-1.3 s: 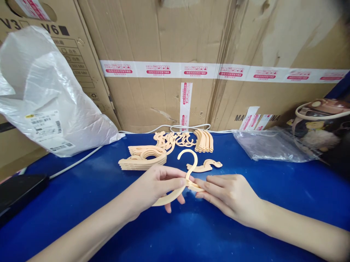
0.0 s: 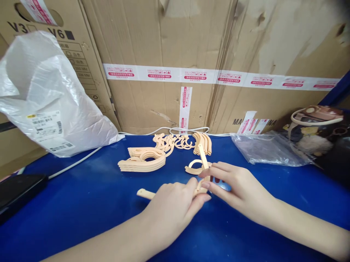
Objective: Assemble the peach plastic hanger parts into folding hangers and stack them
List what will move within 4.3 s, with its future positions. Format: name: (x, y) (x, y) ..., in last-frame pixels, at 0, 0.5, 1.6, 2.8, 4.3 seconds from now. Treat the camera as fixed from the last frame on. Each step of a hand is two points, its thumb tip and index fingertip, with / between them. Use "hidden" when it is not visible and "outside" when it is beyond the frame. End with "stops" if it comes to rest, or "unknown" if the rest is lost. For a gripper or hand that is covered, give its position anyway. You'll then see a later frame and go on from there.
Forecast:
peach folding hanger: (201, 186) (224, 180) (216, 177) (218, 178) (212, 181)
peach hanger end clip: (194, 170) (205, 167) (175, 187) (185, 195) (179, 199)
peach hanger end clip: (194, 172) (204, 170) (180, 179) stops
left hand: (207, 193)/(196, 198) (213, 199)/(211, 175) (164, 183)/(173, 184) (187, 199)/(184, 195) (185, 200)/(178, 203)
right hand: (206, 180)/(202, 182) (226, 172)/(223, 166) (207, 198)/(198, 195) (204, 202)/(201, 200) (214, 172)/(212, 177)

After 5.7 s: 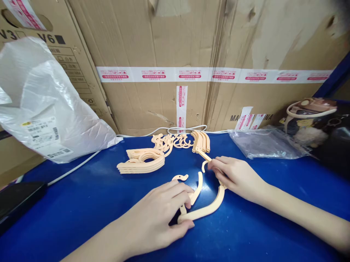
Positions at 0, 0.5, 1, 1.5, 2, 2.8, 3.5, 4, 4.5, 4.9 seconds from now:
peach folding hanger: (217, 193) (216, 203) (216, 219) (193, 232) (188, 207) (195, 192) (195, 185) (197, 186) (198, 188) (188, 195)
peach hanger end clip: (179, 178) (179, 178) (179, 178) (176, 171) (220, 170) (208, 173) (212, 179) (214, 183) (216, 188) (217, 194)
left hand: (189, 221)/(191, 215) (187, 216)/(200, 217) (188, 219)/(206, 224) (175, 200)/(188, 217) (179, 189)/(184, 188) (201, 200)/(197, 187) (196, 190)/(196, 188) (195, 193)/(198, 190) (197, 197)/(198, 197) (185, 192)/(194, 188)
right hand: (215, 169)/(210, 172) (212, 179)/(210, 182) (202, 182)/(197, 179) (192, 166)/(191, 168) (213, 161)/(206, 162) (210, 173)/(215, 184) (206, 183)/(209, 190) (209, 186)/(211, 185) (209, 190)/(214, 191) (218, 200)/(214, 200)

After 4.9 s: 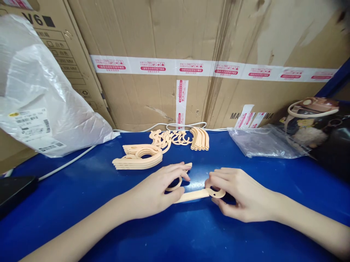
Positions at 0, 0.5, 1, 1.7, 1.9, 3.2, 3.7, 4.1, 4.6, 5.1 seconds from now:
peach folding hanger: (185, 192) (182, 194) (183, 205) (191, 193) (193, 195) (193, 183) (162, 144) (140, 150) stops
peach hanger end clip: (216, 193) (202, 178) (194, 203) (200, 175) (201, 174) (181, 188) hidden hidden hidden hidden
left hand: (182, 189)/(191, 185) (183, 180)/(187, 175) (184, 180)/(188, 178) (173, 183)/(195, 176) (177, 184)/(195, 174) (196, 209)/(191, 162) (162, 160)/(158, 134) (141, 157)/(142, 138) (142, 158)/(144, 141) (142, 158)/(143, 142)
right hand: (216, 198)/(212, 198) (214, 187)/(201, 186) (205, 223)/(203, 219) (212, 175)/(204, 175) (209, 179)/(205, 178) (207, 177)/(216, 186) (207, 186)/(200, 175) (205, 193)/(195, 177) stops

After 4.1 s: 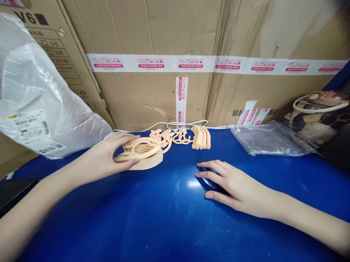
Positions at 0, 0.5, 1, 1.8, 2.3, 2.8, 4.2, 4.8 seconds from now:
left hand: (140, 158)/(141, 138) (141, 159)/(143, 141) (141, 159)/(142, 142) (142, 159)/(143, 142) (133, 144)/(136, 132) (131, 148)/(133, 141) (185, 206)/(192, 178) (182, 206)/(190, 179)
right hand: (207, 195)/(196, 178) (208, 194)/(196, 177) (207, 193)/(196, 177) (208, 194)/(196, 178) (208, 195)/(195, 178) (208, 195)/(196, 178) (205, 189)/(196, 164) (200, 135)/(209, 128)

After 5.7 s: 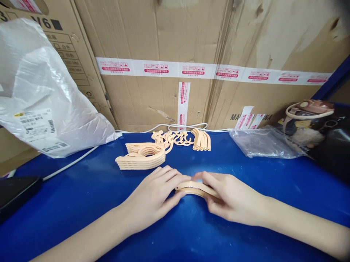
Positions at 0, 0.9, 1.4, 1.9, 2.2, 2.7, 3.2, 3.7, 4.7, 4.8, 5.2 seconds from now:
curved peach hanger arm: (200, 186) (205, 199) stops
curved peach hanger arm: (198, 192) (207, 207) (206, 208) (209, 204) stops
peach hanger hook: hidden hidden (185, 139) (195, 148) (206, 171) (212, 170) (212, 171) (212, 171) (209, 178) (209, 178) (212, 177)
pair of peach hanger end clips: hidden hidden hidden hidden hidden (159, 137) (154, 125) (197, 166) (191, 162) stops
left hand: (184, 194)/(194, 184) (187, 211)/(184, 197) (185, 207)/(178, 205) (187, 187)/(173, 182) (158, 129)/(151, 132) (158, 137)/(155, 135) (159, 116)/(157, 118) (197, 162)/(194, 164) (181, 178)/(187, 172) stops
right hand: (210, 200)/(194, 189) (196, 151)/(194, 151) (185, 141)/(186, 137) (200, 152)/(199, 154) (216, 178)/(216, 180) (222, 178)/(223, 181) (221, 178)/(224, 182) (220, 178)/(224, 182) (216, 173)/(210, 179) (216, 173)/(208, 179) (218, 166)/(207, 167)

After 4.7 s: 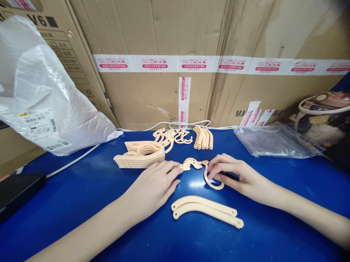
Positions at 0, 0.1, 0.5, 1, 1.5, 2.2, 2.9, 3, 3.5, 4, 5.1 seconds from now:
curved peach hanger arm: (205, 202) (205, 202) (205, 202) (205, 202) (207, 202) (168, 199) (185, 186) (186, 183) (187, 185) (189, 189) (189, 188)
peach hanger hook: (208, 180) (208, 180) (212, 179) (213, 178) (211, 165) (209, 163) (204, 163) (205, 162) (202, 163) stops
left hand: (179, 179)/(185, 172) (178, 180)/(185, 172) (177, 180)/(185, 171) (180, 183)/(189, 173) (186, 214)/(181, 216) (175, 158)/(172, 178) (187, 194)/(182, 198) (184, 188)/(181, 196) (187, 189)/(183, 192) (188, 191)/(188, 187) (187, 191)/(185, 189)
right hand: (216, 175)/(209, 181) (216, 174)/(207, 181) (218, 167)/(206, 168) (217, 169)/(209, 167) (209, 175)/(211, 179) (206, 171)/(206, 176) (197, 170)/(201, 160) (199, 169)/(202, 158) (199, 170)/(195, 156) (198, 174)/(189, 155) (197, 175)/(190, 153)

